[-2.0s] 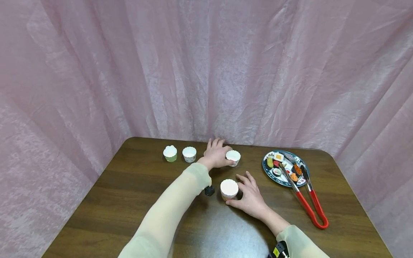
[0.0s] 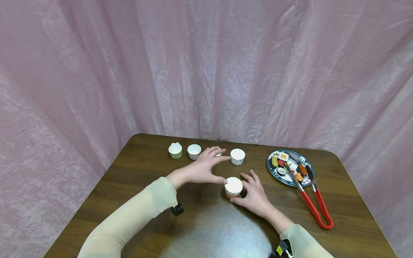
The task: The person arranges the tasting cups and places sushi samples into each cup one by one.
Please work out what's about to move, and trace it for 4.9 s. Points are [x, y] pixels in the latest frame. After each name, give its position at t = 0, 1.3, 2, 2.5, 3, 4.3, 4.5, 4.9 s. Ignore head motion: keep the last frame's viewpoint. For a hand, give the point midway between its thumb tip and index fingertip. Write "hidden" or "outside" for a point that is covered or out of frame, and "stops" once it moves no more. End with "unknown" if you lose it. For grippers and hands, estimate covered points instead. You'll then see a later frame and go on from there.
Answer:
white patterned paper cup: [234, 186] [233, 186] [234, 186] [234, 183] [234, 177] [171, 163] stops
left hand: [227, 169] [232, 184] [233, 183] [233, 181] [232, 176] [171, 161] [170, 162] [168, 164]

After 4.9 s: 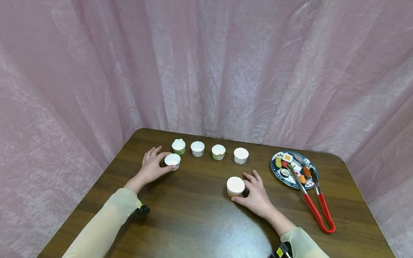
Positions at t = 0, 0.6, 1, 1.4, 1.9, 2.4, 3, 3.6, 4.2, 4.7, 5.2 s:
left hand: [171, 160] [170, 161] [169, 159] [172, 153] [185, 156] [204, 163] [220, 176] [231, 182] unknown

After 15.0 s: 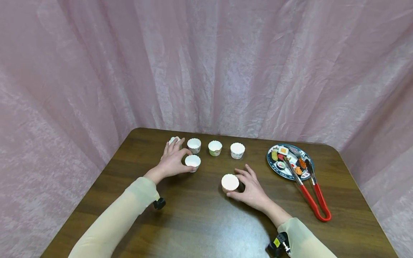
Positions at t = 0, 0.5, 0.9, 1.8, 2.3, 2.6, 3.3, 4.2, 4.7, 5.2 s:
white patterned paper cup: [230, 183] [230, 183] [230, 183] [230, 183] [230, 183] [230, 183] [230, 183] [221, 158] [216, 160] [217, 166]
left hand: [192, 162] [190, 159] [191, 151] [217, 166] [226, 178] [226, 181] [228, 183] [219, 157] [214, 159] [215, 165]

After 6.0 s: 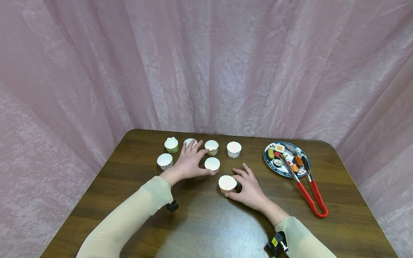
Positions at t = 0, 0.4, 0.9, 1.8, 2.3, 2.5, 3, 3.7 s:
peach and white paper cup: [227, 184] [227, 184] [228, 184] [240, 164] [236, 166] stops
left hand: [209, 160] [204, 159] [202, 176] [202, 193] [201, 194] [201, 194] [200, 194] [197, 189]
right hand: [225, 187] [225, 187] [225, 186] [237, 166] [233, 169] [234, 170] [234, 170] [252, 170]

